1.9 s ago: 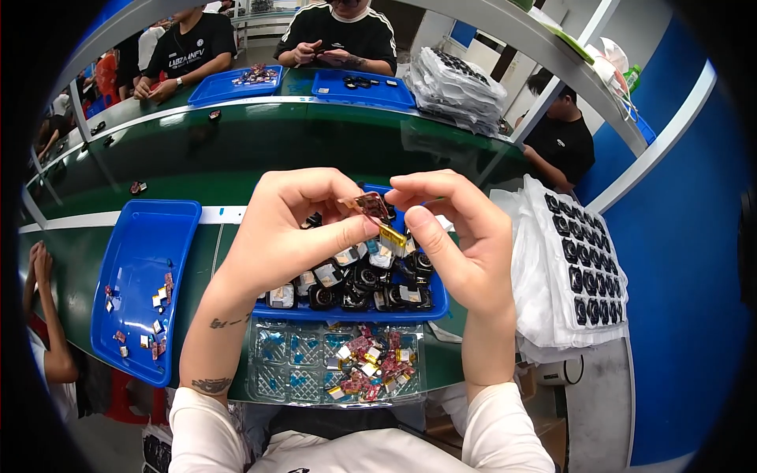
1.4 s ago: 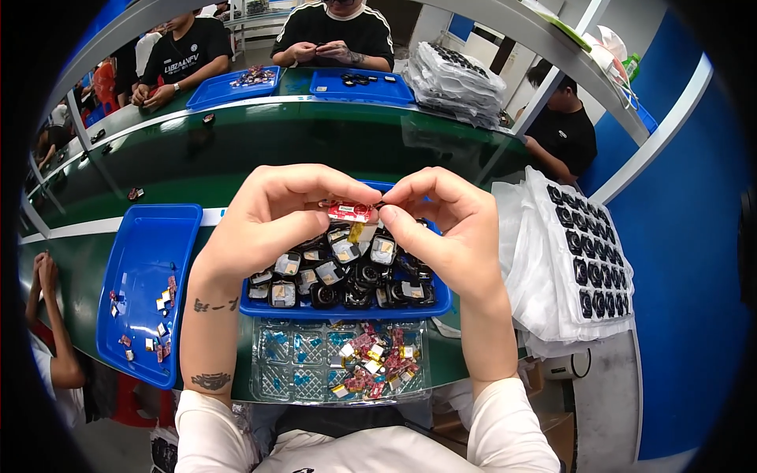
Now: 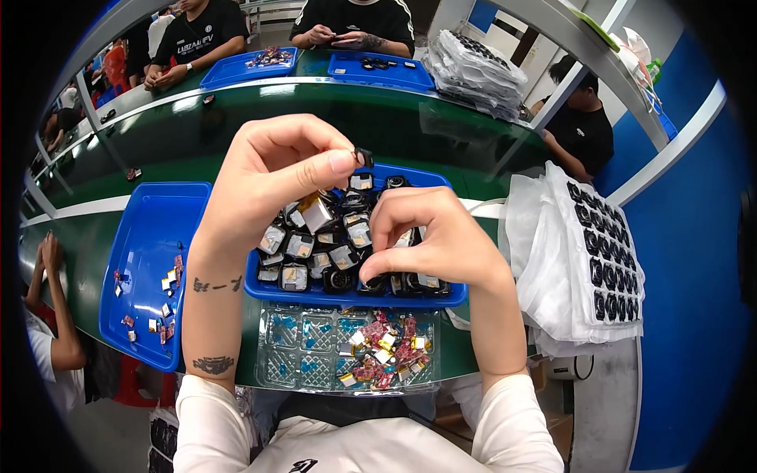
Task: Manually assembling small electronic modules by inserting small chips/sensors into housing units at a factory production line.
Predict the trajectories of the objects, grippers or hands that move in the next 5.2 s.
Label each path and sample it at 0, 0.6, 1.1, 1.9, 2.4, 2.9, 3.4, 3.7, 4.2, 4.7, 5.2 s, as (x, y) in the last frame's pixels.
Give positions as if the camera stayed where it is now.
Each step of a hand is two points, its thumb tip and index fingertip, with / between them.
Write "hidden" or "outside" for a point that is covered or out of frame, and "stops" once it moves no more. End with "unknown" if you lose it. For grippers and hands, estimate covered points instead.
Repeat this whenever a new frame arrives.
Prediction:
red circuit board with battery: (337, 169) (339, 181) (341, 172) (342, 170) (353, 175) (379, 179) (388, 175) (408, 176) (393, 169) (291, 115) (243, 157)
black plastic housing: hidden hidden (357, 258) (391, 171) (382, 175) (392, 167) (410, 163) (425, 164) (405, 166) (299, 110) (247, 157)
left hand: (347, 162)/(345, 168) (360, 172)/(358, 173) (361, 167)/(358, 172) (370, 173)/(363, 174) (367, 166)/(366, 167) (378, 184)/(383, 169) (383, 179)/(387, 160) (399, 188)/(393, 185) (382, 175)/(380, 166) (289, 115)/(288, 121) (240, 152)/(236, 148)
right hand: (368, 258)/(382, 248) (342, 334)/(343, 300) (359, 274)/(354, 253) (400, 170)/(403, 161) (386, 184)/(383, 153) (406, 171)/(401, 151) (413, 162)/(405, 145) (420, 168)/(422, 152) (405, 177)/(403, 156) (486, 241)/(494, 238) outside/(604, 466)

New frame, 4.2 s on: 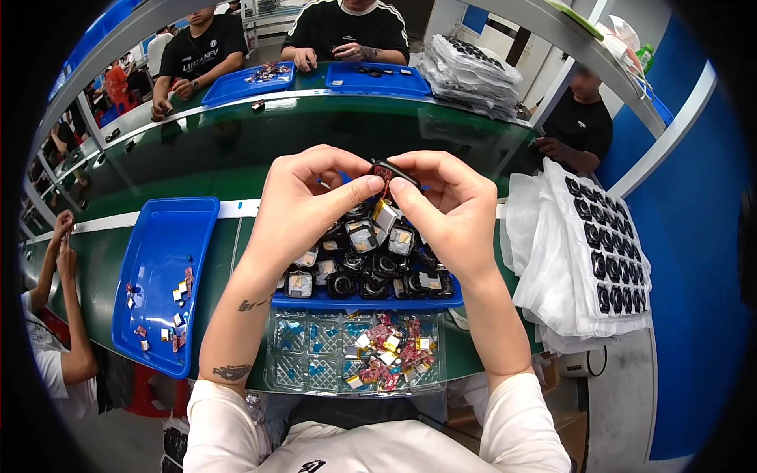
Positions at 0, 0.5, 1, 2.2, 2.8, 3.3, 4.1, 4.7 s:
red circuit board with battery: (382, 176) (290, 130) (249, 172) (239, 177) stops
black plastic housing: (394, 173) (297, 125) (252, 172) (239, 175) stops
red circuit board with battery: hidden hidden hidden (416, 300) (427, 254) (405, 208) (363, 187) (346, 187)
left hand: (375, 183)/(373, 175) (288, 130)/(288, 136) (245, 167)/(241, 164) (404, 309)/(388, 302) (414, 248)/(411, 241) (401, 221)/(396, 199) (397, 191)/(395, 187) (385, 193)/(386, 188)
right hand: (396, 183)/(393, 164) (469, 238)/(477, 235) outside/(607, 462) (423, 308)/(421, 280) (446, 250)/(456, 241) (430, 208)/(430, 203) (426, 194)/(421, 184) (431, 185)/(420, 158)

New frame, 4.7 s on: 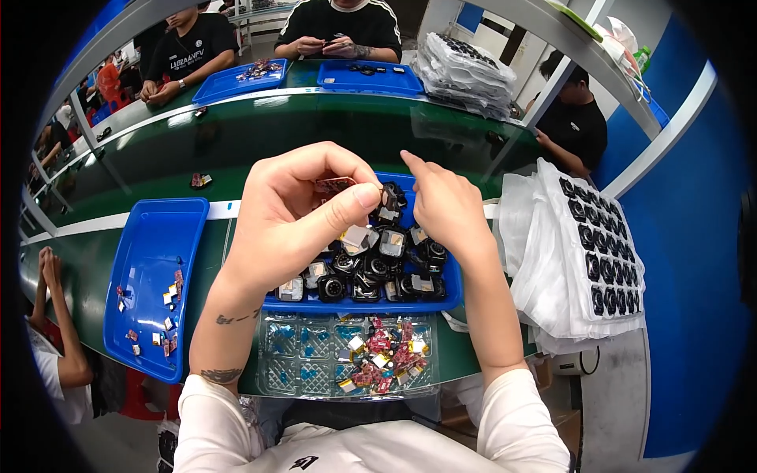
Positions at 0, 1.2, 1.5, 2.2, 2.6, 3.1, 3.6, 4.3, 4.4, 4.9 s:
red circuit board with battery: (336, 188) (340, 191) (337, 186) (364, 179) (388, 178) (388, 169) (297, 159) hidden hidden hidden
black plastic housing: hidden (382, 176) (379, 179) (387, 166) (407, 165) (400, 167) (296, 157) hidden hidden hidden
left hand: (376, 194)/(377, 190) (365, 183)/(361, 187) (359, 174)/(358, 178) (370, 177)/(368, 173) (377, 190)/(375, 182) (379, 175)/(375, 164) (296, 149)/(282, 146) (368, 324)/(368, 309) (363, 338)/(362, 324) (354, 330)/(344, 320)
right hand: (422, 185)/(411, 157) (387, 181)/(378, 152) (381, 186)/(374, 158) (393, 171)/(388, 153) (402, 166)/(407, 159) (398, 174)/(407, 161) (427, 158)/(428, 144) (410, 175)/(404, 178) (407, 177)/(402, 180) (385, 225)/(385, 217)

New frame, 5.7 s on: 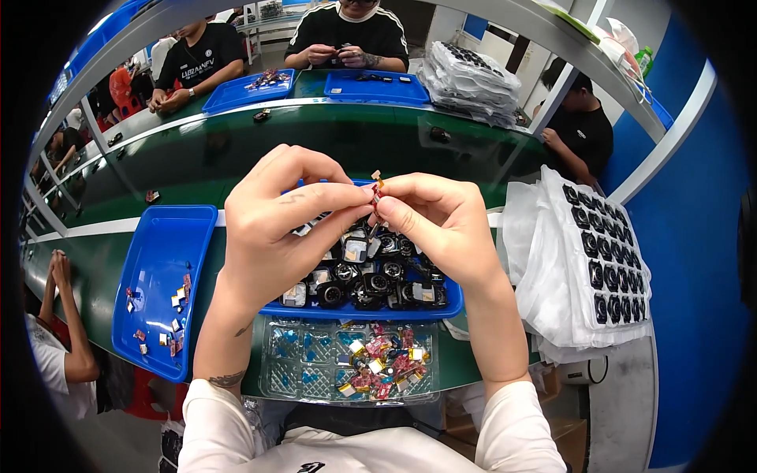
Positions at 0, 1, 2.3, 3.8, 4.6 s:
red circuit board with battery: (376, 196) (362, 198) (327, 192) stops
left hand: (350, 204)/(353, 194) (347, 207)/(346, 200) (360, 200)/(358, 203) (349, 187)/(345, 190) (347, 187)/(345, 185)
right hand: (380, 202)/(367, 192) (397, 195)/(387, 185) (395, 191)/(402, 181) (361, 201)/(353, 179) (358, 197)/(348, 178)

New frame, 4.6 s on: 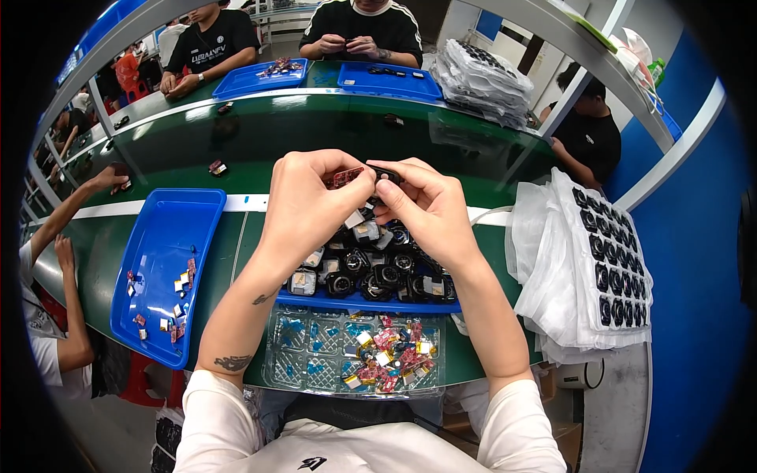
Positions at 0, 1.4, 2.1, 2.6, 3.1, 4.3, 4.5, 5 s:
red circuit board with battery: (347, 177) (399, 175) hidden hidden hidden hidden hidden hidden
black plastic housing: (386, 177) (408, 170) hidden hidden hidden hidden hidden hidden
red circuit board with battery: hidden hidden hidden hidden (398, 273) (430, 181) (416, 203) (383, 205)
red circuit board with battery: hidden hidden hidden hidden (401, 286) (378, 249) hidden hidden
left hand: (368, 174)/(364, 173) (391, 176)/(385, 167) (341, 148)/(324, 147) (344, 361)/(347, 350) (374, 274)/(374, 266) (367, 241)/(363, 239) (379, 210)/(389, 184) (360, 213)/(357, 205)
right hand: (378, 185)/(368, 166) (409, 178)/(401, 155) (443, 167)/(444, 153) (430, 193)/(424, 170) (405, 259)/(391, 226) (438, 186)/(432, 140) (422, 208)/(418, 165) (394, 209)/(408, 189)

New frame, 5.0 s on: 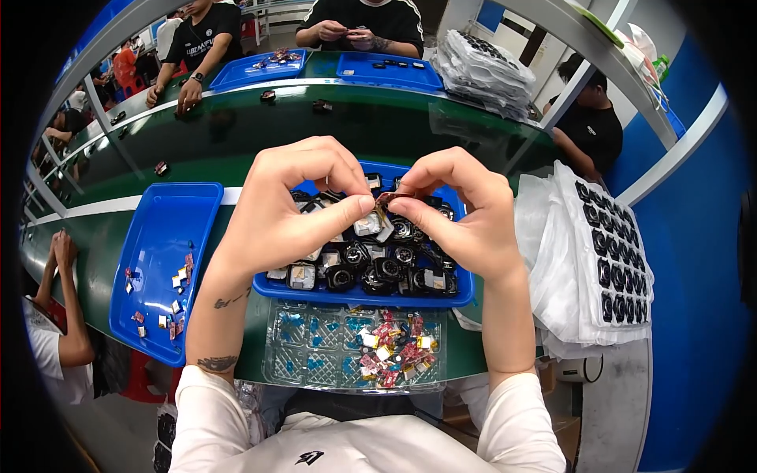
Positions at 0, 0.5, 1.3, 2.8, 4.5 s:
red circuit board with battery: (386, 200) (381, 186) (350, 193) (318, 181) (341, 184)
black plastic housing: hidden hidden hidden (337, 277) (391, 185)
left hand: (362, 208)/(359, 199) (367, 190)/(356, 189) (385, 212)/(384, 206) (350, 201)/(350, 196) (373, 182)/(373, 185)
right hand: (397, 204)/(412, 184) (411, 189)/(408, 173) (425, 183)/(426, 205) (351, 300)/(343, 283) (382, 189)/(377, 164)

